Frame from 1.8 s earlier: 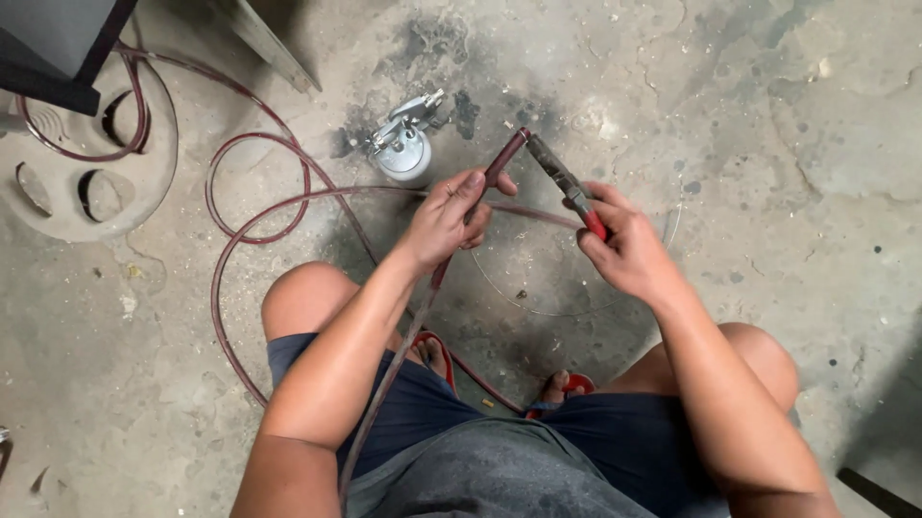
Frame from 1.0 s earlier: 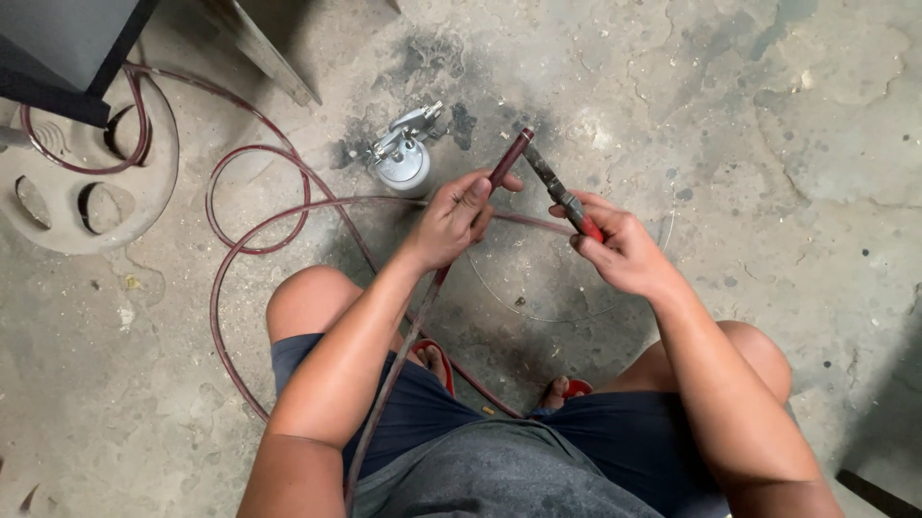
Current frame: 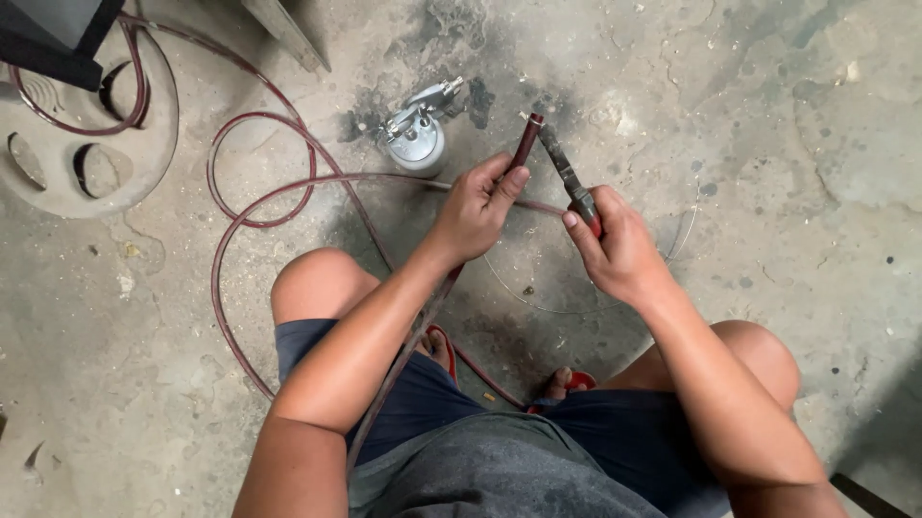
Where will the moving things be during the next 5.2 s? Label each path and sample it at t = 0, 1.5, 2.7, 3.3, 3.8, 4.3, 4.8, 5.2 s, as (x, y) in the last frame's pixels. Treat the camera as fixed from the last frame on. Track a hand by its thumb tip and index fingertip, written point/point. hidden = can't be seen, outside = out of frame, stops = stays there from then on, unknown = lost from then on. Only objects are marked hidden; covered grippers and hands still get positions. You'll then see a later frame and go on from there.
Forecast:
pliers with red and black handles: (573, 183) (568, 163) (565, 199) (564, 175) (563, 172) (569, 195) (578, 213) (575, 203)
small twisted wire clamp: (534, 121) (517, 124) (511, 165) (523, 144) (506, 136) (518, 165) (526, 195) (527, 172)
left hand: (524, 168)/(515, 198) (509, 163)/(503, 194) (509, 199)/(498, 224) (524, 187)/(520, 215) (506, 166)/(516, 188) (522, 196)/(530, 218) (509, 217)/(516, 235) (514, 196)/(524, 215)
right hand: (570, 218)/(583, 220) (584, 207)/(585, 181) (567, 219)/(594, 222) (571, 207)/(580, 199) (573, 199)/(575, 181) (575, 207)/(581, 176) (590, 233)/(586, 195) (584, 228)/(580, 179)

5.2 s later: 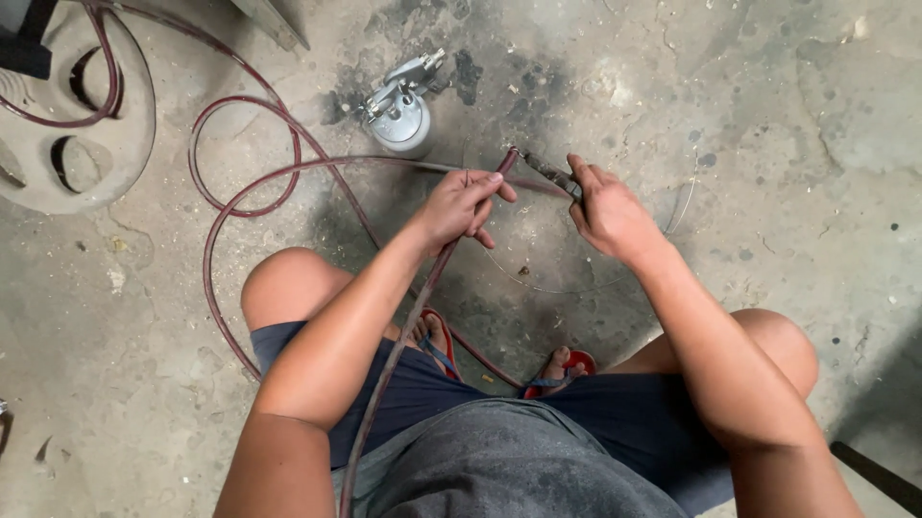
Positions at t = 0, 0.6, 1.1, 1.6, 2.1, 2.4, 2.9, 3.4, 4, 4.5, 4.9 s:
pliers with red and black handles: (566, 181) (564, 182) (550, 191) (558, 228) (560, 205) (558, 184) (556, 168) (549, 169) (531, 233) (558, 180) (578, 209)
small twisted wire clamp: (514, 151) (517, 148) (505, 157) (522, 159) (504, 143) (508, 134) (504, 132) (502, 131) (502, 174) (527, 135) hidden
left hand: (501, 177)/(512, 197) (502, 173)/(515, 193) (494, 179)/(495, 195) (509, 174)/(504, 193) (493, 155)/(491, 181) (498, 150)/(494, 176) (498, 151)/(491, 174) (499, 147)/(497, 173) (489, 180)/(486, 202) (473, 159)/(478, 187) (458, 156)/(467, 171)
right hand: (576, 208)/(570, 157) (570, 204)/(564, 164) (548, 209)/(553, 182) (567, 247)/(527, 245) (561, 237)/(573, 236) (568, 217)/(575, 204) (568, 204)/(578, 189) (549, 190)/(574, 189) (529, 238)/(524, 261) (572, 220)/(566, 201) (587, 235)/(596, 234)

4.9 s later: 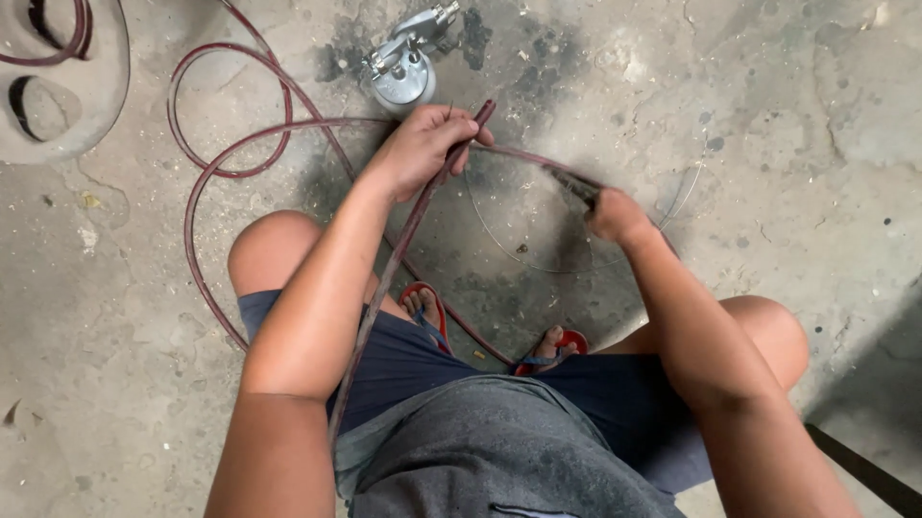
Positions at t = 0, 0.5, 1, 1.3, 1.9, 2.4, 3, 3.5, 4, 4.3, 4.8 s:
long dark red air hose: (321, 122) (310, 121) (325, 124) (353, 120) (386, 114) (344, 127) (315, 131) (317, 123) (324, 122) (321, 122) (309, 128)
pliers with red and black handles: (585, 190) (588, 198) (595, 212) stops
small brass hose fitting: (521, 248) (521, 248) (521, 248) (521, 248) (556, 210) (634, 127) (615, 135) (604, 101) (611, 112) (642, 119) (596, 102)
left hand: (477, 125)/(484, 141) (476, 142)/(481, 140) (487, 94)/(491, 95) (505, 175)/(506, 187) (529, 231)/(525, 231) (621, 109)/(603, 104) (612, 119)/(604, 117) (606, 119)/(600, 102) (591, 116)/(587, 95) (615, 143)/(627, 111) (592, 117)/(608, 99)
right hand: (591, 217)/(599, 216) (544, 199)/(545, 182) (638, 136)/(613, 128) (709, 113)/(703, 110) (690, 117)/(687, 117) (621, 143)/(618, 130) (618, 144)/(617, 131) (612, 129)/(615, 114) (611, 139)/(606, 98) (637, 121)/(616, 108) (608, 137)/(618, 85)

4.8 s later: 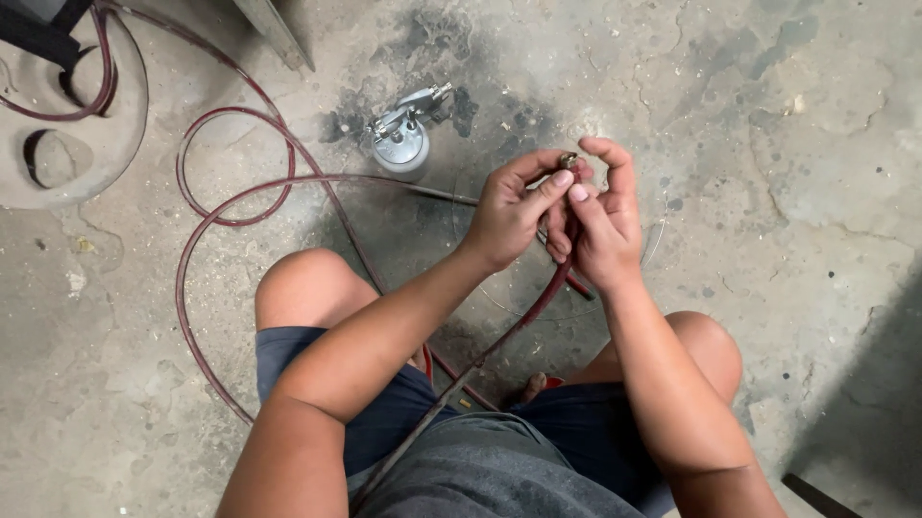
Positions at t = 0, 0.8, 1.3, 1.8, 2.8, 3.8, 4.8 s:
long dark red air hose: (323, 177) (333, 174) (336, 165) (327, 158) (327, 177) (343, 171) (343, 172)
pliers with red and black handles: (571, 276) (571, 276) (571, 276) (564, 229) (682, 215) (713, 197) (537, 271)
small brass hose fitting: (568, 160) (567, 153) (502, 120) (540, 194) hidden hidden (557, 200)
left hand: (565, 173)/(578, 159) (561, 163)/(560, 160) (516, 143)/(526, 175) (545, 222)/(532, 224) (550, 242)/(537, 254) (558, 241)/(534, 251) (553, 228)/(560, 233)
right hand: (580, 189)/(586, 148) (585, 182)/(554, 198) (559, 225)/(563, 223) (564, 268)/(572, 260) (703, 224)/(679, 213) (664, 191)/(661, 188) (555, 200)/(549, 200)

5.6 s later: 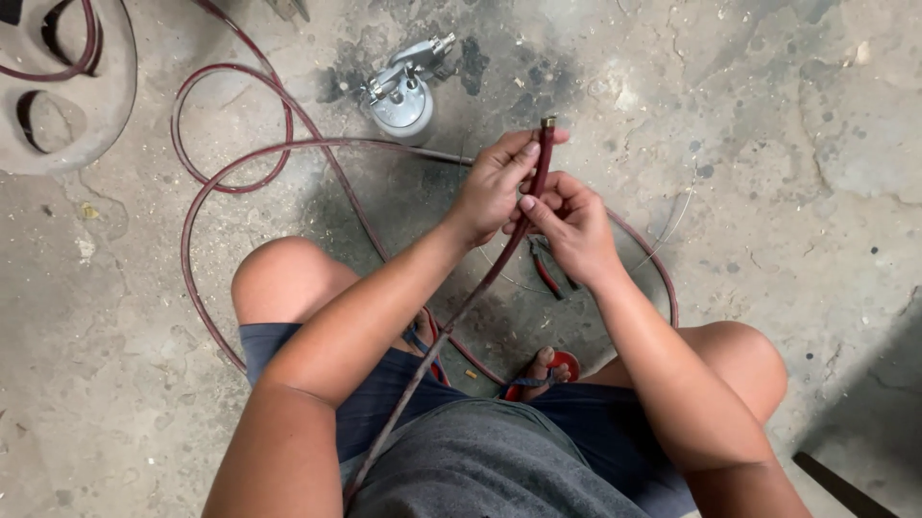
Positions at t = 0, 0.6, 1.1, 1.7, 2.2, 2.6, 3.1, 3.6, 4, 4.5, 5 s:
small brass hose fitting: (549, 122) (540, 111) (526, 113) (532, 125) (543, 139) (532, 145) (553, 140) (557, 135) (553, 136) (558, 136) (563, 143)
short piece of thin wire: hidden hidden (540, 109) (547, 120) (550, 145) (538, 152) (554, 154) (555, 149) (552, 144) (556, 148) (557, 150)
left hand: (534, 137)/(557, 126) (534, 123)/(536, 124) (530, 130)/(533, 120) (547, 143)/(546, 125) (546, 153)/(541, 154) (535, 158)/(521, 169) (541, 164)/(553, 135) (539, 158)/(551, 130) (537, 136)/(553, 130) (546, 155)/(556, 122) (546, 155)/(561, 124)
right hand: (523, 198)/(521, 189) (533, 187)/(518, 178) (544, 187)/(522, 180) (534, 171)/(534, 138) (564, 145)/(559, 149) (545, 154)/(543, 162) (576, 151)/(567, 150) (573, 138)/(564, 140) (566, 137)/(561, 139) (571, 141)/(552, 140) (550, 168)/(545, 145)

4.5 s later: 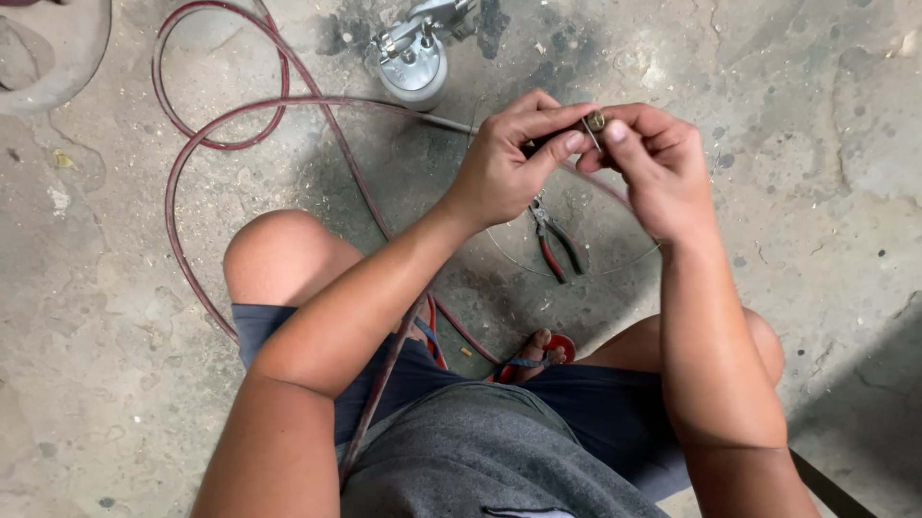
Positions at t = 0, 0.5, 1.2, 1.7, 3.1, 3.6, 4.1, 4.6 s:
long dark red air hose: (321, 99) (318, 100) (331, 103) (349, 99) (333, 101) (339, 99) (337, 101) (333, 105)
small brass hose fitting: (595, 121) (599, 129) (598, 136) (608, 131) (595, 140) (590, 129) (591, 130) (597, 142)
left hand: (580, 142)/(595, 105) (579, 141)/(600, 108) (598, 153)/(602, 128) (603, 158)/(615, 126) (568, 149)/(588, 124) (579, 147)/(600, 116) (581, 138)/(591, 156) (588, 133)/(570, 179)
right hand: (610, 128)/(586, 124) (583, 156)/(577, 129) (592, 168)/(582, 162) (586, 159)/(596, 156) (601, 164)/(589, 190) (586, 155)/(608, 150) (595, 142)/(594, 141) (596, 153)/(596, 161)

